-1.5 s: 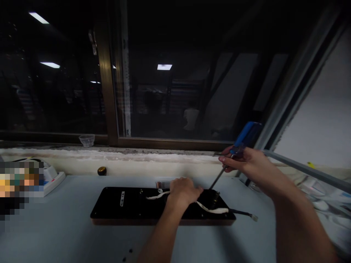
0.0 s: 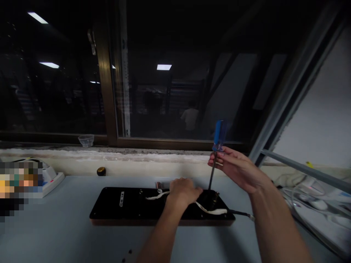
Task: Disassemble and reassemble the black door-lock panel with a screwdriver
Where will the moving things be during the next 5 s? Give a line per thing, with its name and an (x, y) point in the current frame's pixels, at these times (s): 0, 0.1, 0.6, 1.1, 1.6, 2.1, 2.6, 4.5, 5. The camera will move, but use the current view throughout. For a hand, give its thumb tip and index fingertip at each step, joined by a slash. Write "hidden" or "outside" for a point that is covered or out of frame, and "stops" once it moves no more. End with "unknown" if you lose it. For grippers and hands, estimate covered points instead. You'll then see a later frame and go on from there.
blue-handled screwdriver: (216, 150) (219, 150) (219, 151) (220, 150) (221, 150) (231, 147) (245, 141) outside outside
left hand: (202, 188)/(192, 190) (203, 188)/(192, 190) (203, 188)/(192, 191) (202, 188)/(192, 191) (202, 189)/(192, 190) (202, 188)/(194, 191) (198, 179)/(202, 184) (113, 190)/(114, 191) (113, 195)/(113, 193)
right hand: (216, 153)/(216, 152) (216, 155)/(217, 153) (214, 158)/(213, 155) (211, 156)/(214, 156) (213, 158)/(215, 153) (219, 154)/(221, 152) (230, 150)/(233, 145) unknown

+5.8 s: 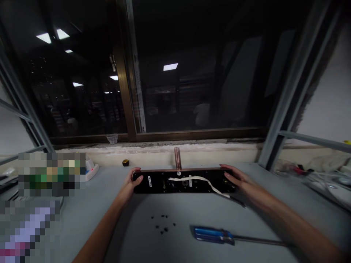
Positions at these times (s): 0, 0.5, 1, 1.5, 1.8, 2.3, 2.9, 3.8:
black lock back plate: (184, 183) (183, 183) (183, 183) (182, 182) (182, 183) (183, 184) (184, 184) (197, 187)
left hand: (143, 175)/(140, 169) (144, 181)/(146, 175) (164, 186)/(167, 184) (164, 184)/(166, 183) (163, 184)/(167, 184) (163, 186)/(167, 186) (166, 188)/(167, 187) (172, 187)/(174, 186)
right hand: (224, 172)/(219, 166) (210, 187)/(204, 182) (223, 176)/(222, 179) (222, 181)/(221, 180) (222, 181)/(222, 181) (224, 180)/(223, 181) (227, 181)/(226, 182) (215, 193)/(200, 173)

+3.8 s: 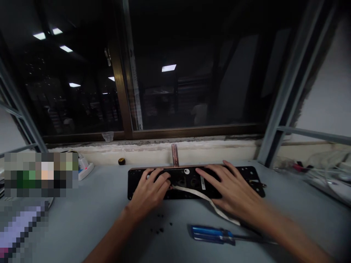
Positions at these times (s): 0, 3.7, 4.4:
black lock back plate: (195, 183) outside outside
white-wrapped cable: (210, 200) (224, 222) (216, 214)
left hand: (168, 184)/(170, 183) outside (149, 179)/(155, 173)
right hand: (214, 190)/(197, 170) outside/(242, 248) (217, 216)/(231, 229)

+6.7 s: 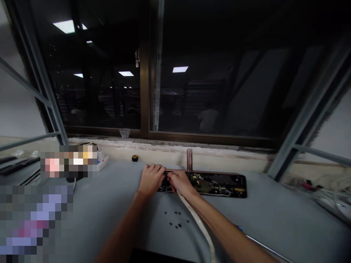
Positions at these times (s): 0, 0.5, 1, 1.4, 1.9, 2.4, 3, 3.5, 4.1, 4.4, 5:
white-wrapped cable: (203, 228) (232, 230) (258, 258) (188, 229) outside (123, 235) (173, 234) stops
brass metal plate: (197, 182) (197, 182) (197, 182) (197, 182) (197, 182) (197, 182) (199, 183) (208, 192) (239, 211) outside (269, 252)
small dark oval metal piece: hidden hidden hidden hidden hidden hidden hidden hidden hidden (222, 225) (236, 249)
left hand: (164, 175)/(166, 171) (164, 168)/(168, 162) (174, 175)/(172, 186) (121, 207)/(118, 220) (144, 229)/(147, 223) outside (190, 189)/(194, 188) (210, 184)/(213, 179) (219, 205)/(216, 202) (247, 247)/(237, 236) (250, 262)/(248, 253)
right hand: (161, 173)/(162, 170) (174, 169)/(177, 182) (187, 187)/(186, 210) outside/(211, 254) (216, 200)/(209, 199) (210, 184)/(205, 182) (211, 190)/(206, 194) (226, 194)/(217, 196) (241, 198)/(235, 198) (270, 244)/(266, 248) (263, 231)/(264, 241)

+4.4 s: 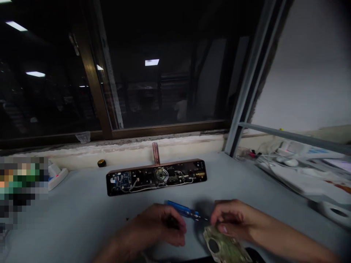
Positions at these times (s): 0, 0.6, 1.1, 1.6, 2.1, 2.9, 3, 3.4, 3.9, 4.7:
blue-handled screwdriver: (195, 215) (195, 215) (195, 215) (196, 212) (176, 218) (130, 232) (146, 226) (185, 211) (208, 203) (202, 199)
brass metal plate: (224, 246) (221, 230) (227, 230) stops
small dark oval metal piece: (173, 223) (192, 238) (197, 240) (200, 238) stops
left hand: (190, 241)/(186, 230) (202, 249)/(202, 239) (200, 252)/(200, 240) (130, 242)/(141, 227) (111, 216)/(118, 216) (117, 183)/(119, 175) (117, 183)/(119, 174) (125, 184)/(125, 187) (122, 183)/(125, 189) (123, 182)/(125, 187)
right hand: (214, 228)/(213, 230) (214, 212)/(216, 221) (219, 239)/(216, 232) (190, 214)/(186, 208) unknown

